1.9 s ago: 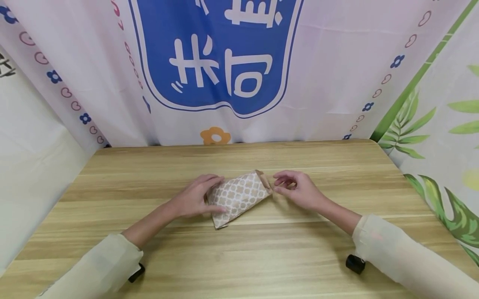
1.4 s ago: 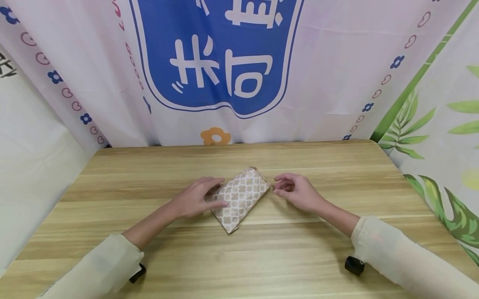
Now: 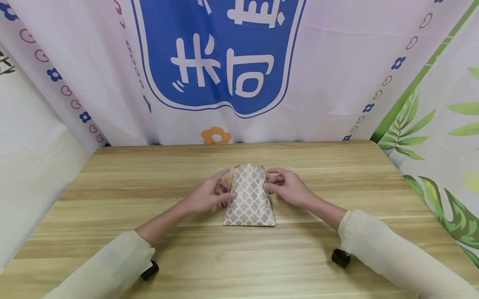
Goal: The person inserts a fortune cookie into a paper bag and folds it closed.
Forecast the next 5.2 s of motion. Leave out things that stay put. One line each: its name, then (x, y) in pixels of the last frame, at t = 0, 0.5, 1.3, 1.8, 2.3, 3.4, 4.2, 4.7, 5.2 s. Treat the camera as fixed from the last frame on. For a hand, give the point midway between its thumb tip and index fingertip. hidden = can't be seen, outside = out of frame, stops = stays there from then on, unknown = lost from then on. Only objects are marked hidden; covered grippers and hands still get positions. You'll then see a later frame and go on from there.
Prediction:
brown and white patterned paper bag: (249, 197) (252, 196) (251, 187) (251, 184) (251, 185) (251, 187) (253, 189) stops
left hand: (225, 181) (229, 177) (229, 165) (234, 172) (235, 176) (234, 186) (242, 171) (238, 171) (239, 180)
right hand: (259, 178) (258, 175) (261, 167) (261, 170) (259, 176) (260, 184) (258, 168) (259, 172) (256, 178)

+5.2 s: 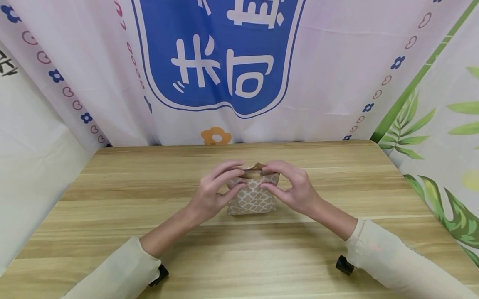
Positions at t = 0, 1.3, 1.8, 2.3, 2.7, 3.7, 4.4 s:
brown and white patterned paper bag: (252, 192) (252, 192) (253, 193) (252, 195) (253, 197) (253, 198) (251, 201)
right hand: (256, 177) (253, 187) (256, 169) (254, 173) (252, 176) stops

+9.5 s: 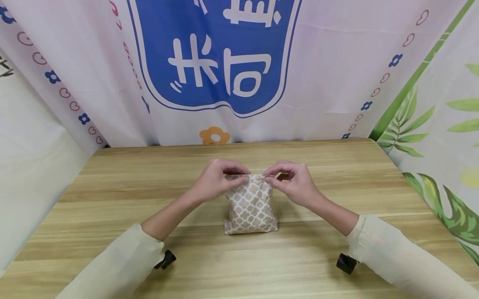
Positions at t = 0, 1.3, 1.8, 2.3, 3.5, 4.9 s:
brown and white patterned paper bag: (250, 205) (250, 206) (251, 206) (252, 206) (255, 205) (260, 202)
left hand: (242, 178) (254, 178) (255, 178) (254, 178) (250, 178) (234, 177)

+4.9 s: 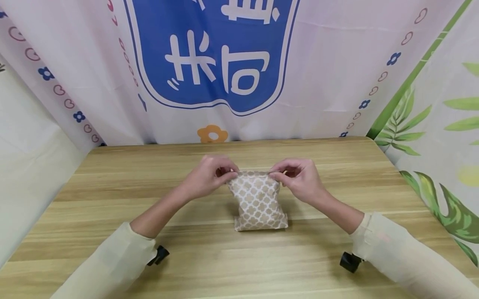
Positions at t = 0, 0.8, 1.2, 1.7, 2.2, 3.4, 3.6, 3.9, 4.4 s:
left hand: (232, 175) (229, 172) (244, 173) (255, 173) (260, 173) (247, 176) (243, 175) (240, 175) (234, 174)

